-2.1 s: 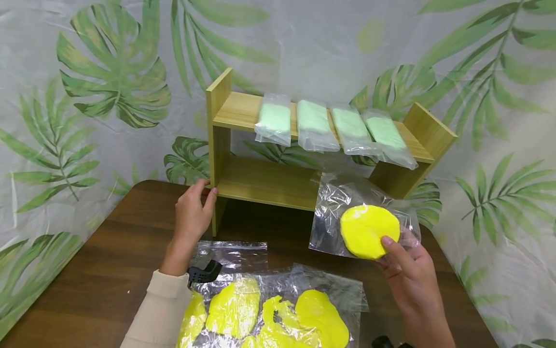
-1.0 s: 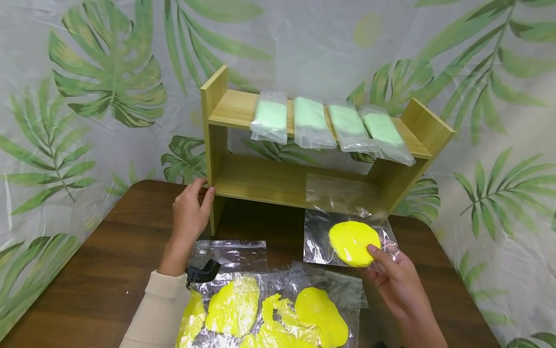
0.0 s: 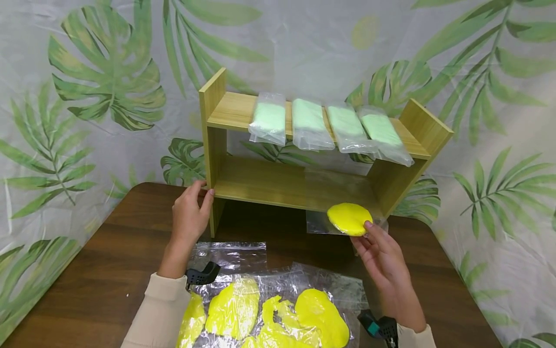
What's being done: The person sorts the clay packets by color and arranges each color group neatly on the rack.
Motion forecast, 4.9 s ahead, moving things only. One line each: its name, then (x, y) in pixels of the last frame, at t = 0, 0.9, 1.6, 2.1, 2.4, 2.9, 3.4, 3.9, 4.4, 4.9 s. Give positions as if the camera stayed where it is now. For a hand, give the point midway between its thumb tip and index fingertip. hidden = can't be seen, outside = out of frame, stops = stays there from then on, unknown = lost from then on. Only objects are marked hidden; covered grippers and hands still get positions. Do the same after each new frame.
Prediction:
round yellow clay packet: (349, 217) (348, 208) (348, 202) stops
right hand: (367, 222) (363, 219) (365, 215) (374, 214) (376, 215) (385, 223) (375, 263) (375, 298) (366, 300) (367, 302)

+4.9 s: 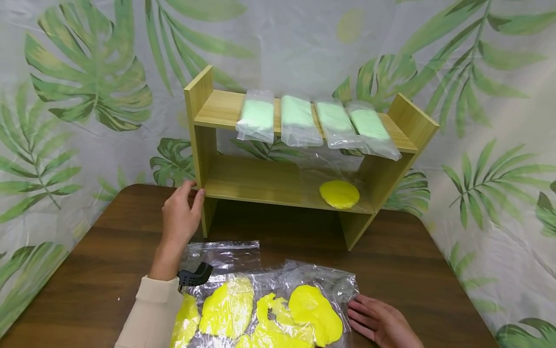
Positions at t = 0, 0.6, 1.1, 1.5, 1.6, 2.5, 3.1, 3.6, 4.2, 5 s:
lobed yellow clay packet: (316, 311) (317, 312) (331, 307) (335, 304) (336, 301) (344, 293) (344, 283) (345, 258) (345, 215) (322, 197)
right hand: (360, 295) (345, 306) (362, 300) (364, 294) (362, 293) (362, 291) (360, 284) (364, 261) (365, 220) (341, 199)

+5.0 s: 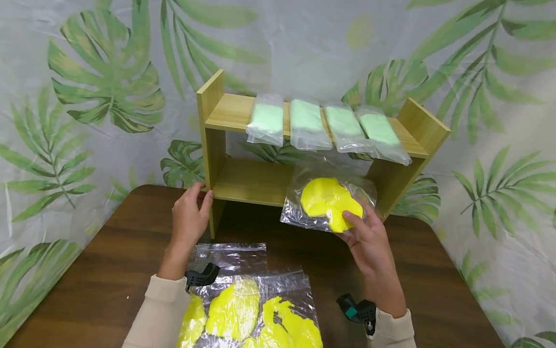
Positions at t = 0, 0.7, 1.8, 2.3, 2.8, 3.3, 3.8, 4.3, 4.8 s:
lobed yellow clay packet: (330, 200) (322, 198) (320, 192) (317, 192) stops
right hand: (349, 203) (345, 206) (347, 205) (348, 205) (356, 203) (335, 234) (322, 268) (312, 288) (313, 285)

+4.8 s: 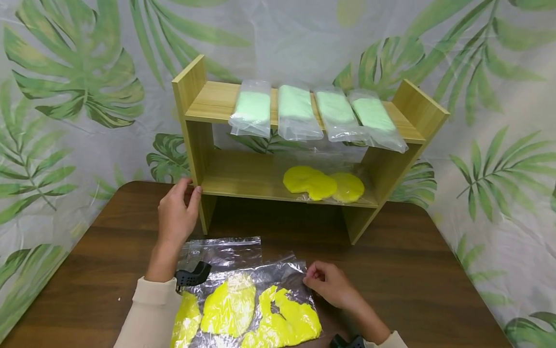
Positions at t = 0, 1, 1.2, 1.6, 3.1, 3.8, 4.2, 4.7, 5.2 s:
ragged yellow clay packet: (283, 318) (292, 300) (296, 294) (295, 290) (286, 266) (286, 234) (292, 205) (296, 184) (293, 186)
right hand: (309, 278) (315, 276) (317, 270) (315, 269) (311, 260) (316, 234) (323, 212) (325, 192) (318, 191)

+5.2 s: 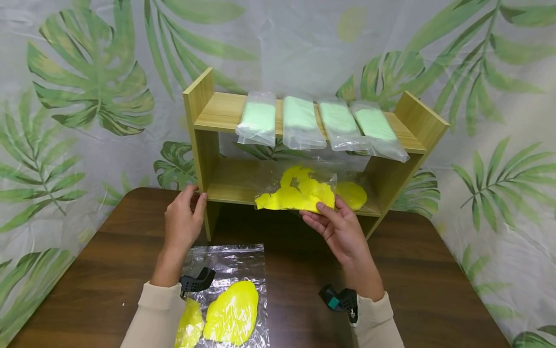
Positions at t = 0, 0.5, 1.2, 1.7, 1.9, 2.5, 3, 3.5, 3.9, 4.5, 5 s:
right hand: (321, 198) (321, 205) (324, 207) (326, 206) (324, 205) (326, 209) (330, 204) (331, 201) (313, 219) (293, 249) (282, 267)

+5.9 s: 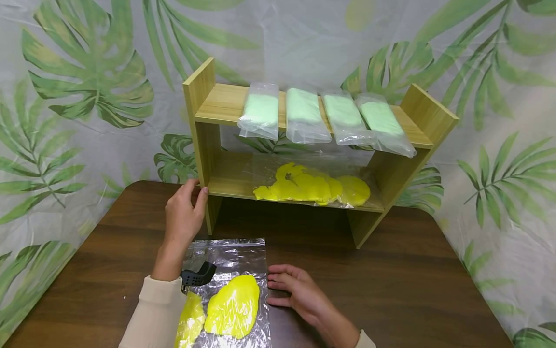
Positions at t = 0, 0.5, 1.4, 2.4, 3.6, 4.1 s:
oval yellow clay packet: (233, 305) (233, 305) (229, 315) (238, 312) (254, 293) (259, 285)
right hand: (274, 270) (273, 272) (265, 290) (265, 295) (270, 284) (277, 275)

